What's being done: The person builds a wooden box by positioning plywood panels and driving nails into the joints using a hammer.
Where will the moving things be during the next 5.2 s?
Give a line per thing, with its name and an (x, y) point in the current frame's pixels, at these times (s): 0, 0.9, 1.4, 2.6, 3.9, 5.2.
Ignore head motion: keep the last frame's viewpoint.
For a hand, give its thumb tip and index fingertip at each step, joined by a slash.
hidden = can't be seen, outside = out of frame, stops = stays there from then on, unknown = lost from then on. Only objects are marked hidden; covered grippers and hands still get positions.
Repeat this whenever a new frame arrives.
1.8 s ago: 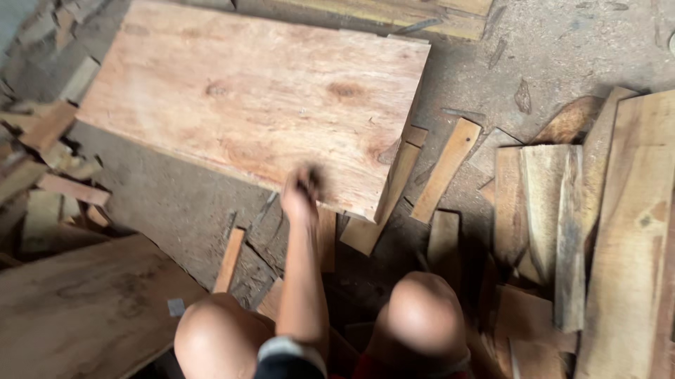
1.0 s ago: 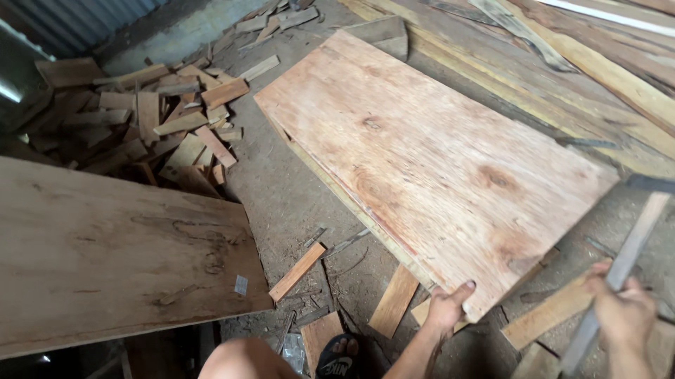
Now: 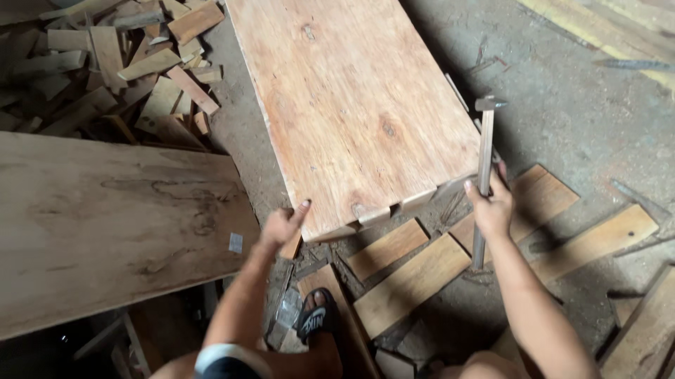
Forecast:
wooden box with plywood top: (343, 89) (325, 99) (325, 99) (335, 80) (319, 126) (319, 126)
hammer with wooden handle: (485, 168) (465, 237) (441, 232) (500, 134) (459, 152) hidden
left hand: (301, 204)/(296, 212) (374, 253)/(375, 244) (381, 194)/(382, 191) (293, 223)/(296, 225) (324, 162)/(320, 169) (357, 135)/(346, 137)
right hand: (469, 182)/(486, 167) (459, 246)/(466, 247) (429, 246)/(424, 245) (476, 140)/(486, 124) (459, 186)/(468, 185) (455, 128)/(446, 118)

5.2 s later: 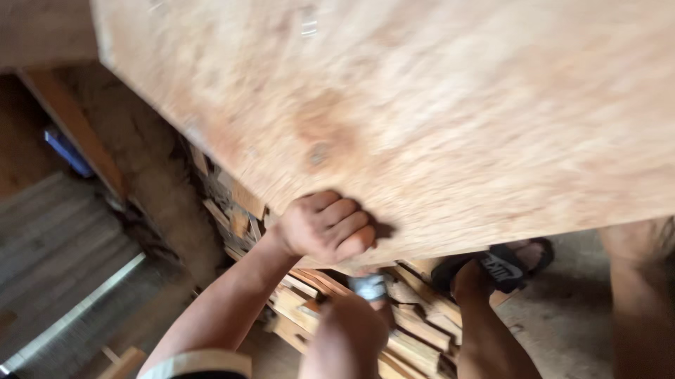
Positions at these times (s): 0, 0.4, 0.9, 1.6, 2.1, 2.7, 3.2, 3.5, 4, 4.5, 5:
wooden box with plywood top: (411, 111) (411, 111) (411, 111) (411, 111) (411, 111) (360, 99) (343, 96) (342, 107) (331, 113) (320, 114) (277, 176)
hammer with wooden handle: hidden (623, 165) (654, 193) (439, 303) (408, 335) (460, 325) (386, 252) (390, 258) (395, 263) (396, 261) outside
small metal nail: hidden hidden (325, 272) (333, 283) (335, 274) (338, 273) stops
left hand: (384, 227)/(361, 224) (297, 213)/(294, 215) (329, 268)/(329, 265) (336, 278)/(328, 278) (338, 270)/(331, 271) (355, 282)/(339, 270) (370, 269)/(331, 255) (366, 273)/(328, 257) (364, 276)/(337, 257) (361, 274)/(333, 252) (346, 278)/(332, 258)
right hand: (592, 193)/(626, 169) (603, 200)/(638, 191) (620, 238)/(629, 232) (463, 349)/(452, 314) (434, 375)/(416, 346) (431, 302)/(441, 283) (398, 261)/(377, 249) (400, 256)/(373, 243) (406, 258)/(380, 245) (408, 252)/(386, 237) outside

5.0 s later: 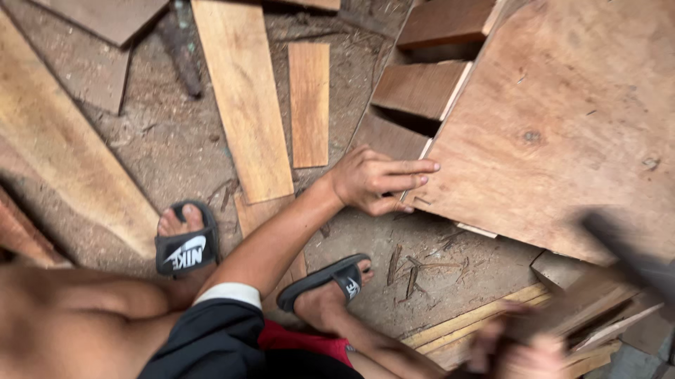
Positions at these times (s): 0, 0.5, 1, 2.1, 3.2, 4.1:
wooden box with plywood top: (559, 126) (559, 125) (554, 123) (555, 120) (581, 172) (581, 172)
hammer with wooden handle: (575, 305) (453, 267) (546, 312) (500, 287) (449, 313) (405, 266)
left hand: (409, 209)/(416, 183) (409, 205)/(415, 182) (405, 206)/(412, 186) (400, 199)/(416, 181) (414, 168)/(419, 151) (464, 130)/(418, 74)
right hand: (517, 352)/(505, 303) (436, 328)/(428, 300) (458, 336)/(443, 311) (426, 310)/(411, 308) (412, 315)/(398, 313) (387, 276)/(379, 286)

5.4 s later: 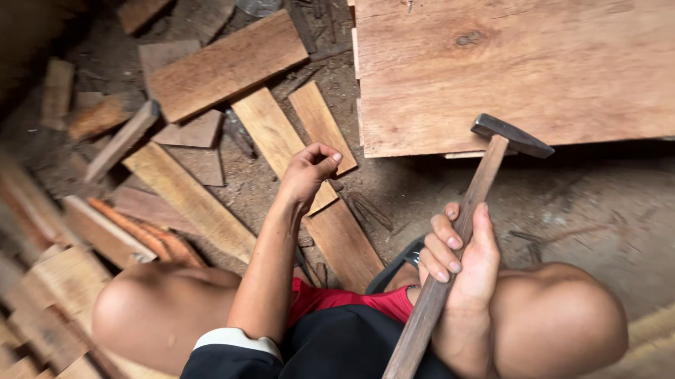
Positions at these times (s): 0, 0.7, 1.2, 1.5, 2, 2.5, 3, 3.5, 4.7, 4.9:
hammer with wooden handle: (464, 216) (502, 139) (480, 138) (451, 179) (437, 202) (460, 230) (429, 224) (477, 239) (489, 237) (511, 243)
small metal nail: (333, 158) (360, 114) (383, 101) (385, 102) (388, 105) (414, 139) hidden hidden (411, 143) (411, 143)
left hand: (340, 156)/(337, 159) (361, 111)/(360, 112) (385, 100)/(374, 105) (364, 112)/(369, 112) (393, 102)/(395, 96) (400, 140)/(417, 132) (400, 141)/(418, 136) (405, 143)/(411, 136) (408, 145)/(398, 112) (377, 98)/(346, 96)
right hand: (485, 206)/(456, 216) (505, 153)/(476, 165) (484, 140)/(459, 151) (453, 183)/(433, 190) (432, 202)/(417, 209) (438, 258)/(439, 242) (421, 247)/(440, 220) (441, 269)/(459, 243) (490, 273)/(499, 270) (468, 277)/(468, 270)

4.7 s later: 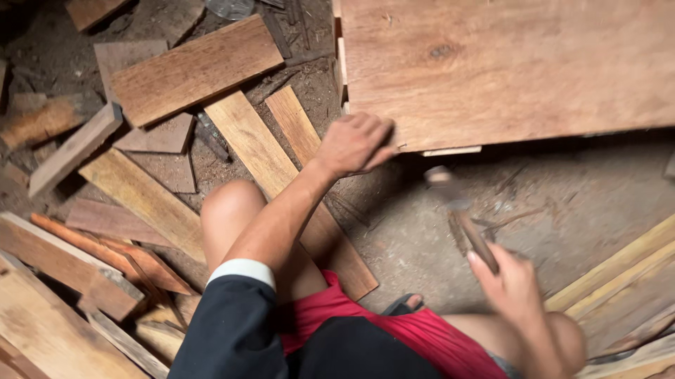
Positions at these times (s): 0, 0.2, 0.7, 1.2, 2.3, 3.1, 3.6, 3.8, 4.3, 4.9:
hammer with wooden handle: (469, 226) (493, 229) (432, 209) (575, 247) (435, 218) (469, 265) (478, 268) (472, 265) (440, 260) (438, 245)
left hand: (399, 148)/(389, 119) (369, 106)/(337, 104) (378, 110)/(340, 113) (377, 113)/(340, 117) (371, 109)/(340, 116) (355, 268)/(351, 276) (366, 280)/(365, 284) (392, 265)/(394, 265) (382, 143)/(382, 139) (383, 151)/(394, 142)
right hand: (473, 257)/(479, 254) (460, 261)/(458, 255) (441, 240)/(443, 251) (502, 275)/(476, 272) (425, 234)/(430, 244) (466, 257)/(457, 268) (476, 258)/(468, 268) (470, 257)/(464, 267) (433, 249)/(431, 260) (425, 264)/(419, 253)

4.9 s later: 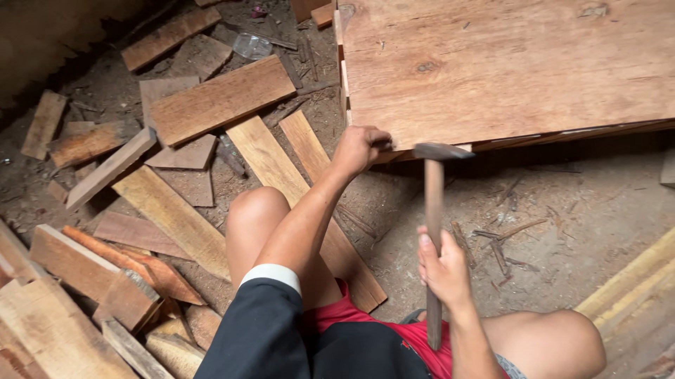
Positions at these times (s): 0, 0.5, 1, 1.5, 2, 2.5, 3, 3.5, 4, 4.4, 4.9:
hammer with wooden handle: (433, 221) (418, 205) (423, 207) (561, 268) (411, 218) (416, 216) (430, 237) (411, 263) (407, 257) (416, 259) (474, 218)
small metal nail: hidden hidden hidden hidden hidden hidden hidden (398, 125) (423, 135) (422, 142) (437, 146)
left hand: (380, 146)/(390, 138) (374, 154)/(390, 138) (353, 107)/(334, 116) (356, 109)/(346, 117) (356, 115)/(348, 118) (356, 115)/(350, 117) (347, 118)/(348, 112) (399, 119)/(407, 115) (424, 132)/(424, 129) (426, 145)/(425, 140) (439, 148)/(438, 141)
right hand: (423, 238)/(417, 232) (407, 223)/(409, 216) (417, 227)/(414, 225) (438, 241)/(442, 235) (416, 231)/(422, 236) (410, 228)/(418, 236) (418, 239)/(420, 247) (403, 253)/(404, 259) (400, 254)/(401, 255) (409, 248)/(409, 254) (465, 232)/(476, 207)

